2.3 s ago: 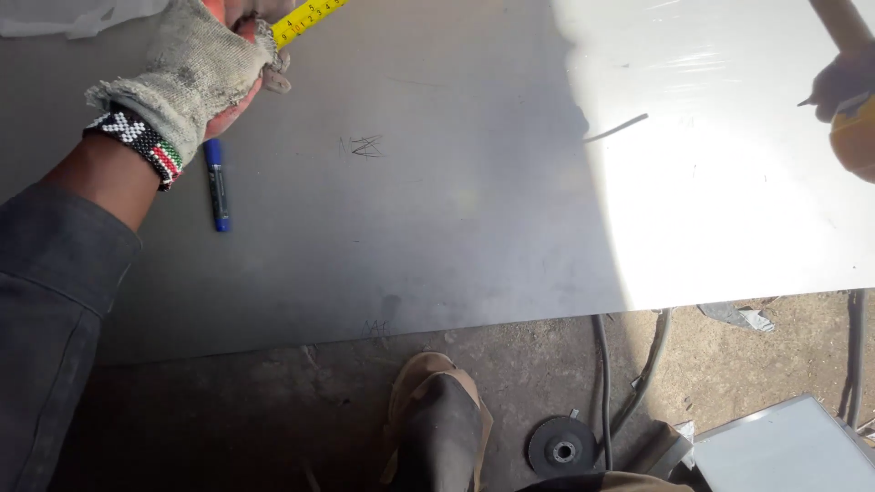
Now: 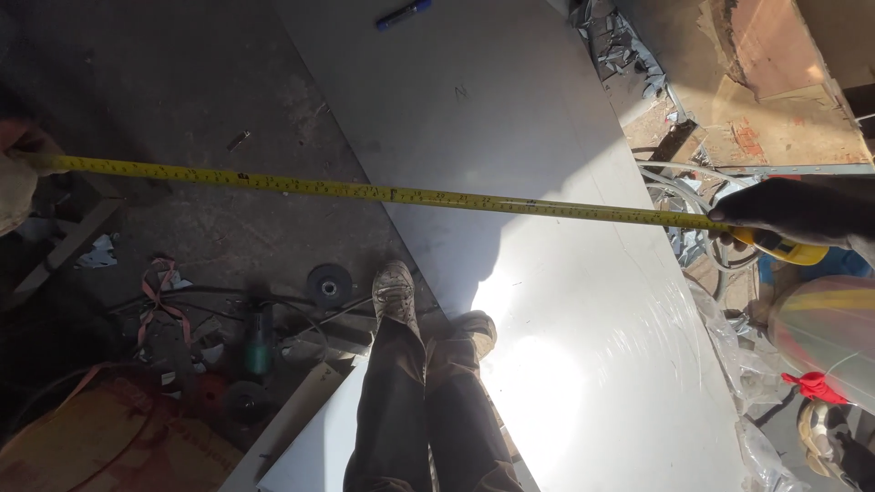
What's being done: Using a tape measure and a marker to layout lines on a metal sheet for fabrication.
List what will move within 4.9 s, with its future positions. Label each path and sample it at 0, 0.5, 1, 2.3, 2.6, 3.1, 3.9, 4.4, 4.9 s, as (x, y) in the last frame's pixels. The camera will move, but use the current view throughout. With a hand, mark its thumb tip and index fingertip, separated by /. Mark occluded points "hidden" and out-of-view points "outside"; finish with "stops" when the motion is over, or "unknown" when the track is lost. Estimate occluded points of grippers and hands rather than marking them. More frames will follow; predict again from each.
yellow tape measure: (451, 200) (395, 191) (402, 181) (392, 162) (351, 161) (396, 137) (403, 179) (367, 187) (303, 162)
left hand: (169, 153)/(195, 151) (220, 167)/(242, 170) (240, 169)/(256, 171) (221, 162)/(243, 164) (272, 160)/(291, 163) (368, 144)/(379, 129) (352, 190)/(365, 174) (243, 198)/(262, 193) (160, 189)/(176, 176)

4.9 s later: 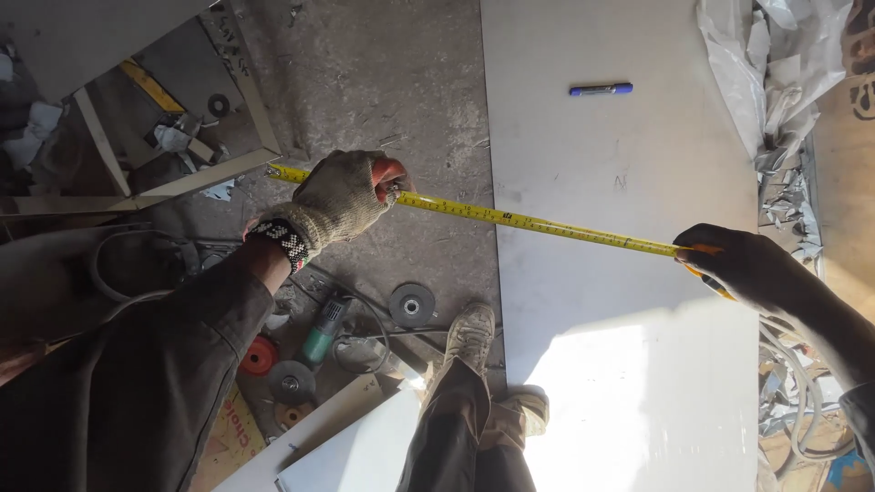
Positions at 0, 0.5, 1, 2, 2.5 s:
yellow tape measure: (526, 223) (517, 227) (518, 232) (538, 228) (544, 221)
left hand: (384, 193)/(403, 186) (384, 197)/(403, 189) (401, 201)/(416, 199) (466, 221)/(473, 217) (457, 223)/(468, 212)
right hand: (681, 255)/(679, 264) (681, 265)/(679, 282) (677, 279)/(676, 284) (645, 262)/(650, 240) (656, 247)/(663, 226)

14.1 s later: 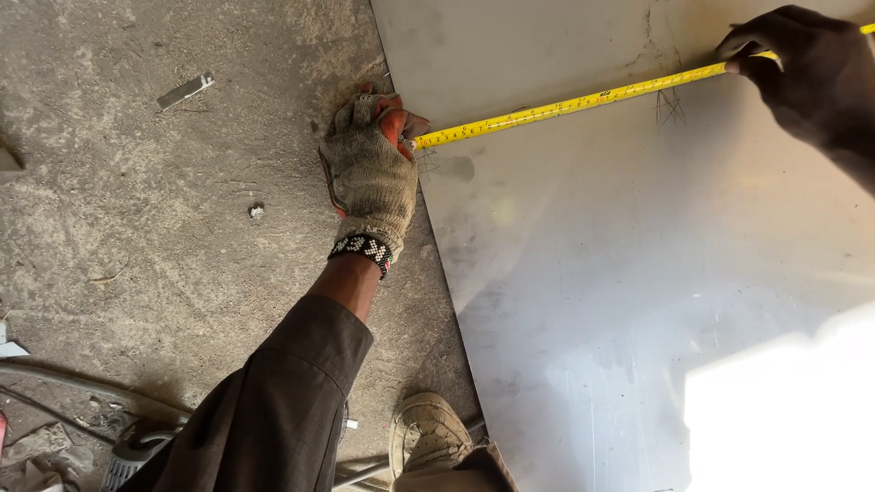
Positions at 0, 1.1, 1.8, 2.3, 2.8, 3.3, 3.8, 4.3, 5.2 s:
yellow tape measure: (615, 94) (613, 99) (634, 94) (639, 93) (638, 94) (630, 95) (615, 96) (590, 102) (590, 102)
right hand: (733, 57)/(726, 49) (720, 79)/(704, 66) (719, 76)/(708, 75) (723, 76)/(706, 78) (709, 81)/(704, 72) (701, 82)/(705, 76) stops

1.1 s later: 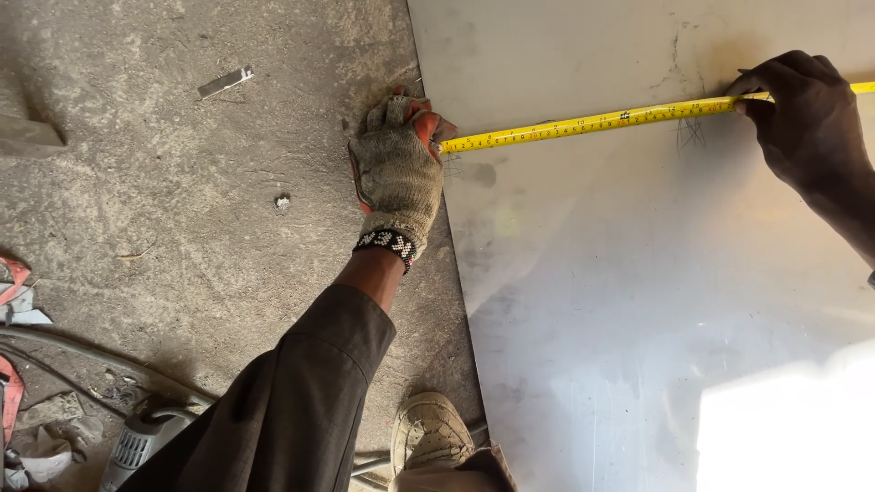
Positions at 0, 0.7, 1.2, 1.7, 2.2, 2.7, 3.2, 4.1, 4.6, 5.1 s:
yellow tape measure: (643, 116) (664, 113) (670, 113) (668, 113) (660, 114) (645, 114) (620, 118) (620, 118) (639, 114) (658, 110)
right hand: (749, 104)/(734, 91) (748, 102)/(737, 100) (752, 102)/(735, 102) (738, 106)/(734, 97) stops

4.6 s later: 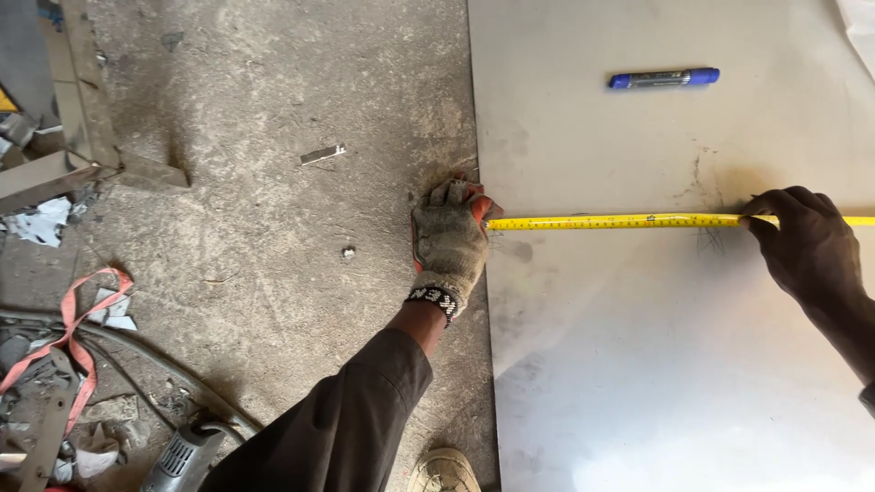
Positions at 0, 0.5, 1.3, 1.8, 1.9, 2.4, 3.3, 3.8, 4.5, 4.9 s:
yellow tape measure: (663, 220) (680, 219) (695, 220) (698, 222) (698, 222) (697, 222) (695, 222) (684, 221) (695, 220) (714, 221)

